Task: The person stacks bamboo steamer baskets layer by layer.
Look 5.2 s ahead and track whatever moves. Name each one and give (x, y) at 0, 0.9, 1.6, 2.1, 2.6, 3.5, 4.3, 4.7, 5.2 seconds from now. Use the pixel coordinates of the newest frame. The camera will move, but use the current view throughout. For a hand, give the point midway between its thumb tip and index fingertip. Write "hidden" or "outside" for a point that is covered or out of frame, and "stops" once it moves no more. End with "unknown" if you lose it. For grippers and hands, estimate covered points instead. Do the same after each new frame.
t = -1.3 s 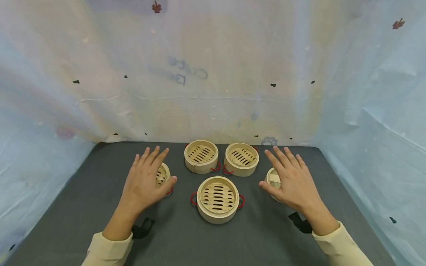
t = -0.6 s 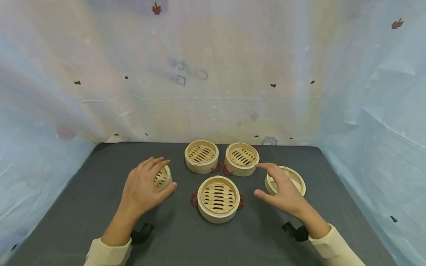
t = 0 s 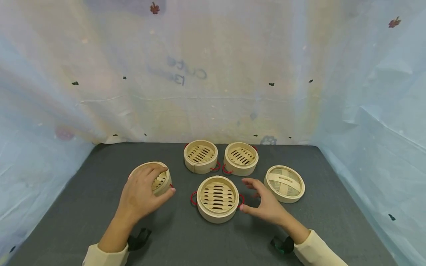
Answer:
left hand: (167, 179) (158, 185) (158, 191) stops
right hand: (239, 194) (231, 199) stops

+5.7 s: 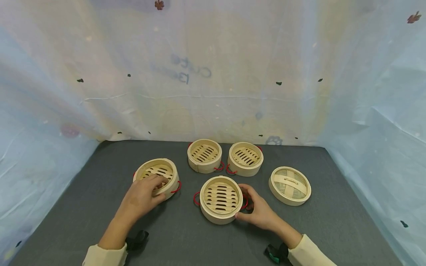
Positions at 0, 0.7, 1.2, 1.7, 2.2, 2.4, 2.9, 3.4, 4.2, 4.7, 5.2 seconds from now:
bamboo steamer basket with red handles: (156, 178) (167, 181) (173, 183) (179, 183) (186, 182) (190, 183) (199, 186) (207, 187) (217, 189) (219, 189) (222, 189)
left hand: (164, 190) (174, 194) (181, 196) (187, 199) (194, 199) (198, 201) (208, 204) (215, 205) (225, 205) (229, 205) (234, 206)

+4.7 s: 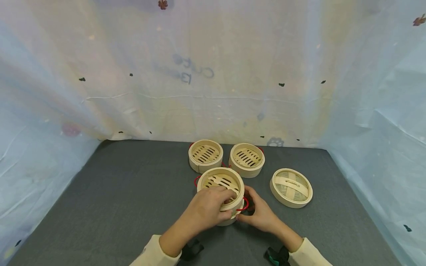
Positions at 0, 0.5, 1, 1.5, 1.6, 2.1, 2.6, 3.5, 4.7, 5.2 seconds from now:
left hand: (230, 207) (235, 207) (235, 209) (234, 210) (233, 210) (232, 210) (232, 210) (228, 204) (208, 186) (204, 178)
right hand: (235, 201) (235, 201) (235, 202) (236, 201) (235, 202) (236, 201) (235, 202) (237, 194) stops

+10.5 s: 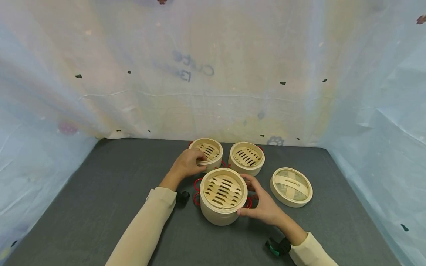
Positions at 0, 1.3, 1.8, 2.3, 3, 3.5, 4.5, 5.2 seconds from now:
bamboo steamer basket with red handles: (206, 154) (200, 156) (194, 157) (190, 155) (190, 150) (192, 149) (208, 155) (217, 168)
left hand: (203, 165) (198, 166) (193, 167) (189, 165) (189, 161) (191, 159) (205, 170) (215, 185)

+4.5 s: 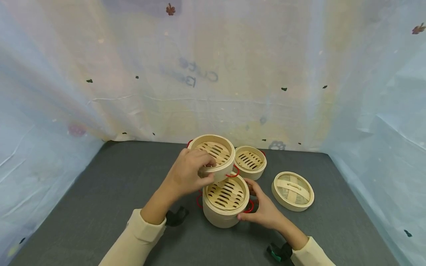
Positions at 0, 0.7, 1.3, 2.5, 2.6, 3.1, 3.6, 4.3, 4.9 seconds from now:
bamboo steamer basket with red handles: (212, 157) (220, 169) (226, 175) (230, 182) stops
left hand: (209, 171) (218, 186) (224, 193) (227, 201) (227, 202) (227, 202) (227, 203) (229, 199) (216, 185)
right hand: (237, 197) (238, 196) (238, 197) (239, 197) (239, 198) (239, 198) (239, 198) (239, 198) (247, 196)

